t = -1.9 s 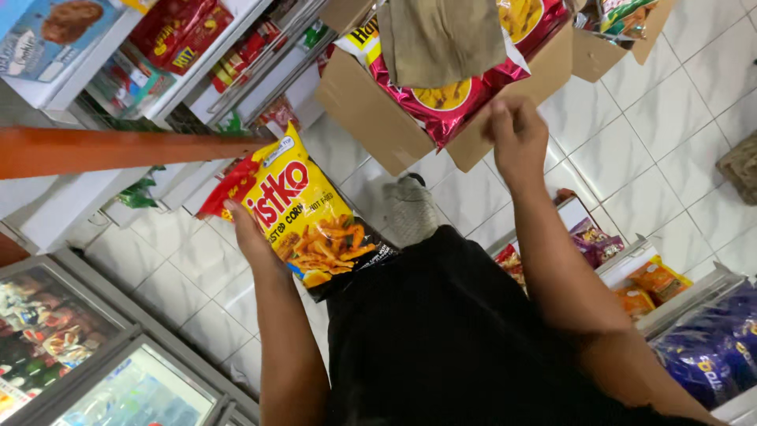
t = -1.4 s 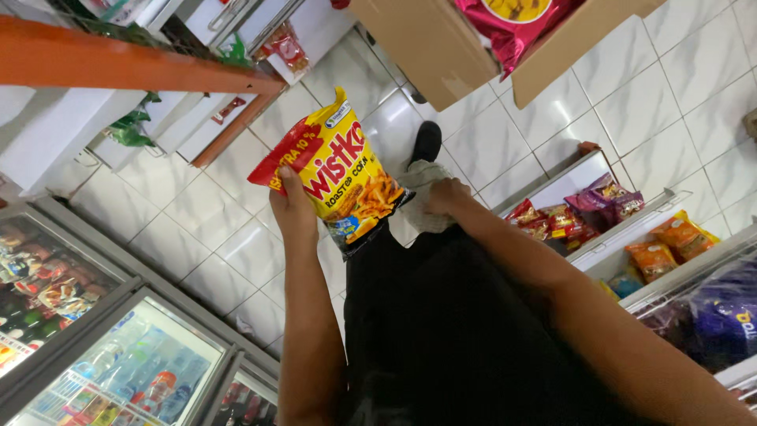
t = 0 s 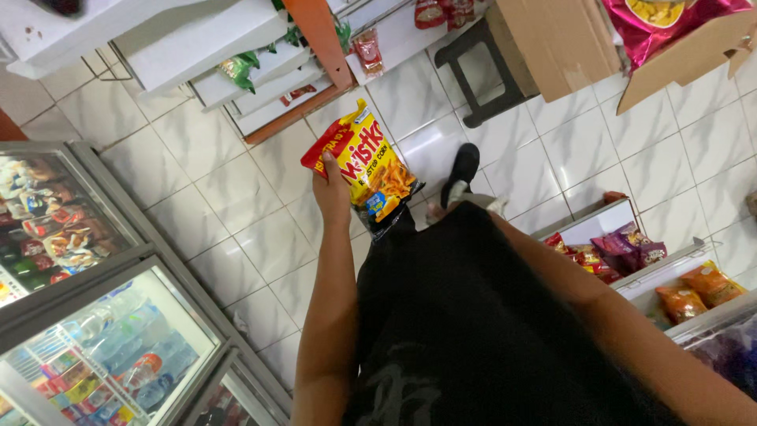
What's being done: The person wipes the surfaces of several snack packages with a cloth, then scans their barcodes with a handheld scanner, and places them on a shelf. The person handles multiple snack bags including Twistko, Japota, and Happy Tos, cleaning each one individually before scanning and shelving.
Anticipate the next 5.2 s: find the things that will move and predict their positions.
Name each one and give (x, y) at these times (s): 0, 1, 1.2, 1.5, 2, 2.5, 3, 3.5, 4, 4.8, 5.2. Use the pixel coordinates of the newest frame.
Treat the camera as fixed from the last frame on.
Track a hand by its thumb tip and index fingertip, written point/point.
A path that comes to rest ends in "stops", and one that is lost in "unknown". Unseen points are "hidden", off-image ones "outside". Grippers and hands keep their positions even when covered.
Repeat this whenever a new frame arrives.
yellow and black Twistko snack bag: (367, 169) (447, 175) (437, 167) (442, 173) (426, 196) (424, 188) (447, 190) (445, 191) (445, 200) (432, 197) (426, 191)
white and green checkered cloth: (467, 204) (507, 99) (497, 137) (500, 122) (439, 135) (485, 121) (472, 146) (518, 161) (423, 158) (461, 164) (491, 141)
left hand: (327, 157)/(334, 156) (431, 151)/(437, 150) (408, 147)/(423, 139) (390, 147)/(406, 146) (399, 153)/(404, 159) (403, 141)/(401, 150) (467, 170)/(430, 137) (457, 165)/(428, 139) (460, 172)/(435, 152) (438, 168)/(411, 152) (414, 157)/(397, 147)
right hand: (464, 207)/(468, 209) (485, 112)/(479, 105) (484, 104)/(461, 112) (527, 72)/(488, 77) (428, 122)/(440, 131) (482, 98)/(484, 132) (457, 104)/(465, 121) (522, 71)/(484, 75) (450, 95)/(456, 131) (459, 95)/(454, 119) (467, 136)/(470, 147)

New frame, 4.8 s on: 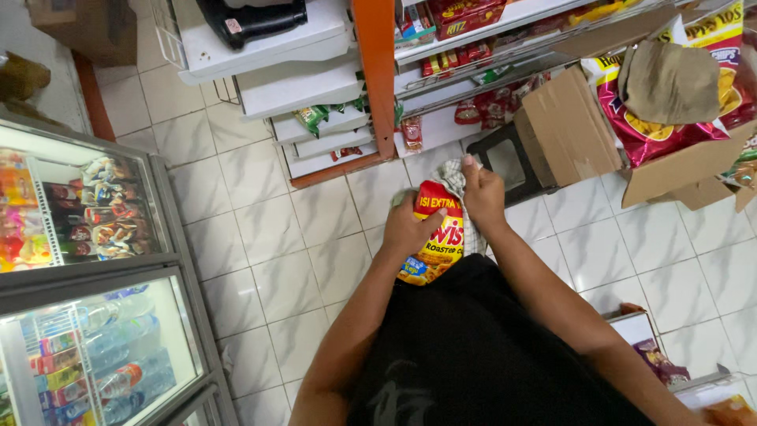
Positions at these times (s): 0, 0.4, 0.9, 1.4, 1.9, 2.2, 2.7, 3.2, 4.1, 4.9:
yellow and black Twistko snack bag: (435, 237) (431, 231) (443, 233) (404, 221) (431, 224) (424, 223) (399, 220) (377, 225) (473, 200) (503, 204)
white and green checkered cloth: (458, 189) (479, 164) (490, 191) (476, 190) (482, 170) (461, 239) (450, 230) (437, 253) (528, 239) (565, 190)
left hand: (443, 212)/(425, 199) (426, 200)/(414, 193) (434, 208)/(422, 198) (365, 192)/(373, 187) (400, 178)/(419, 177) (398, 167)/(428, 161) (369, 164)/(384, 153) (345, 180)/(361, 179) (453, 151)/(467, 150) (470, 153)/(492, 146)
right hand: (468, 163)/(462, 183) (469, 190)/(471, 202) (521, 172)/(494, 177) (504, 173)/(503, 158) (478, 164)/(473, 165) (496, 168)/(505, 171) (462, 201)/(462, 188) (490, 306)/(484, 308) (554, 296)/(546, 288) (577, 164)/(561, 172)

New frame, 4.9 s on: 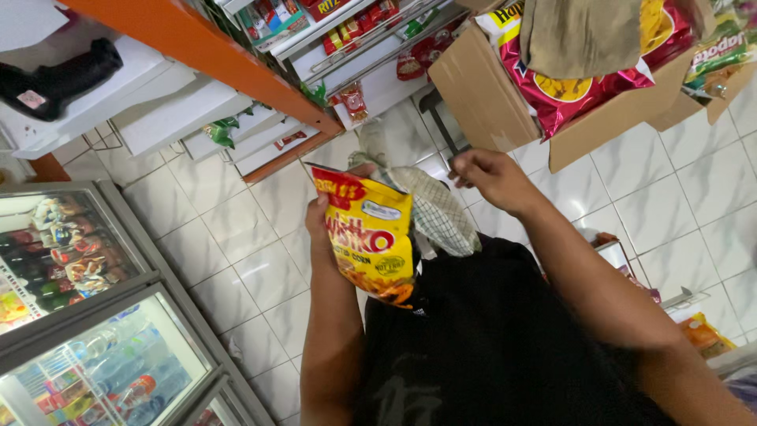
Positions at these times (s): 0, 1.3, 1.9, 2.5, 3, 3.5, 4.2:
yellow and black Twistko snack bag: (371, 238) (434, 191) (448, 194) (376, 203) (308, 205) (366, 205) (360, 218)
white and green checkered cloth: (435, 211) (459, 154) (479, 151) (415, 181) (408, 225) (405, 153) (403, 163)
left hand: (321, 196)/(355, 173) (409, 161)/(405, 152) (415, 174)/(410, 165) (340, 189)/(346, 181) (251, 213)/(265, 198) (332, 194)/(343, 193) (333, 192)/(337, 186)
right hand: (461, 167)/(453, 172) (451, 155)/(478, 99) (486, 102)/(458, 131) (392, 160)/(386, 160) (387, 220)/(377, 207) (379, 125)/(374, 120) (391, 159)/(392, 157)

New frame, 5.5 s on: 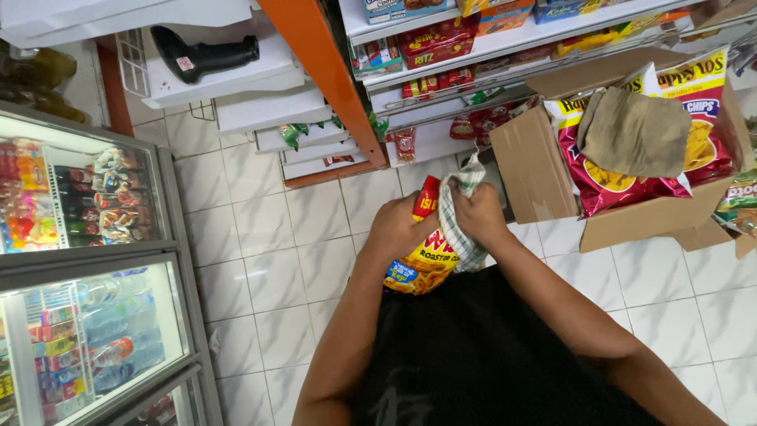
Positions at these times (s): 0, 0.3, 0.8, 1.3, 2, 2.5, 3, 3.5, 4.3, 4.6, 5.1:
yellow and black Twistko snack bag: (428, 243) (432, 241) (429, 248) (427, 241) (413, 247) (408, 253) (412, 250) (410, 246) (400, 211) (419, 214) (440, 219)
white and green checkered cloth: (461, 213) (479, 195) (457, 206) (460, 203) (449, 212) (448, 217) (444, 204) (456, 214) (474, 198) (461, 183) (481, 163)
left hand: (441, 213)/(430, 207) (442, 214)/(428, 202) (445, 222)/(435, 210) (442, 213)/(431, 194) (422, 217)/(408, 212) (412, 223)/(402, 216) (414, 221)/(403, 216) (404, 216)/(398, 206) (366, 187)/(366, 182) (401, 192)/(400, 182) (423, 199)/(416, 193)
right hand: (452, 185)/(452, 195) (479, 169)/(481, 161) (449, 176)/(448, 192) (451, 195)/(447, 191) (438, 202)/(436, 199) (435, 211)/(428, 207) (430, 191)/(428, 204) (442, 205)/(443, 197) (504, 182)/(487, 194) (436, 209)/(440, 206) (477, 159)/(467, 158)

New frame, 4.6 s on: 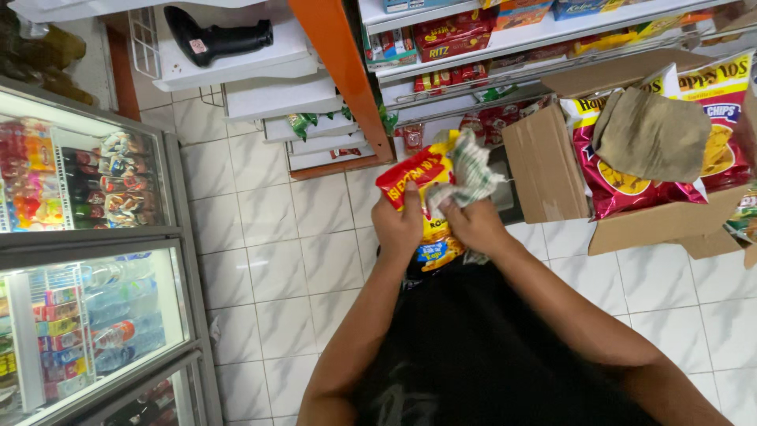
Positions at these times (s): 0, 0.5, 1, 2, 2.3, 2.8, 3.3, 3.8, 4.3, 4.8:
yellow and black Twistko snack bag: (428, 207) (449, 213) (389, 184) (426, 205) (393, 193) (383, 197) (393, 211) (406, 273) (418, 213) (415, 217)
white and green checkered cloth: (471, 178) (492, 158) (467, 177) (473, 210) (455, 243) (449, 222) (445, 237) (436, 221) (469, 205) (465, 214)
left hand: (411, 184)/(410, 175) (433, 192)/(425, 186) (354, 180)/(357, 170) (387, 182)/(398, 178) (347, 178)/(359, 169) (332, 186)/(350, 173) (348, 180)/(367, 178) (415, 202)/(445, 210) (371, 214)/(386, 191) (369, 203)/(374, 196)
right hand: (445, 203)/(449, 200) (488, 154)/(477, 152) (471, 191)/(463, 198) (452, 186)/(450, 184) (433, 236)/(427, 214) (443, 219)/(446, 206) (424, 216)/(446, 242) (428, 190)/(423, 174) (496, 142)/(482, 150) (492, 150)/(461, 160)

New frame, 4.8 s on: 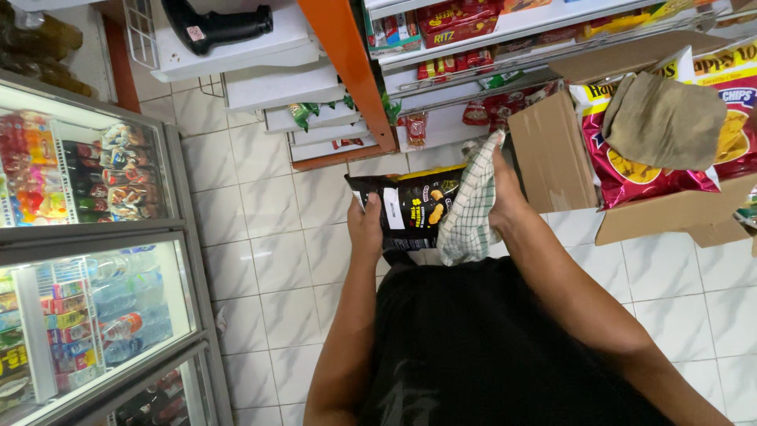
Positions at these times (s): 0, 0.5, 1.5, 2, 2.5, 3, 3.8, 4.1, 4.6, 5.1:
yellow and black Twistko snack bag: (420, 207) (402, 188) (418, 201) (455, 216) (448, 216) (449, 225) (472, 222) (473, 208) (405, 182) (441, 212)
white and green checkered cloth: (471, 204) (450, 197) (478, 176) (490, 160) (485, 175) (476, 183) (503, 154) (516, 153) (452, 178) (469, 141)
left hand: (374, 193)/(378, 186) (354, 189)/(366, 185) (392, 179)/(383, 183) (453, 196)/(428, 195) (455, 192)/(425, 192) (451, 204)/(427, 204) (462, 236)/(438, 191) (469, 226)/(439, 174) (398, 178)/(382, 165) (446, 197)/(431, 188)
right hand: (499, 137)/(467, 148) (455, 164)/(475, 195) (468, 182)/(462, 170) (471, 162)/(487, 183) (461, 184)/(466, 187) (472, 183)/(474, 208) (517, 144)/(500, 167) (559, 133)/(516, 134) (436, 212)/(434, 203) (457, 172)/(456, 181)

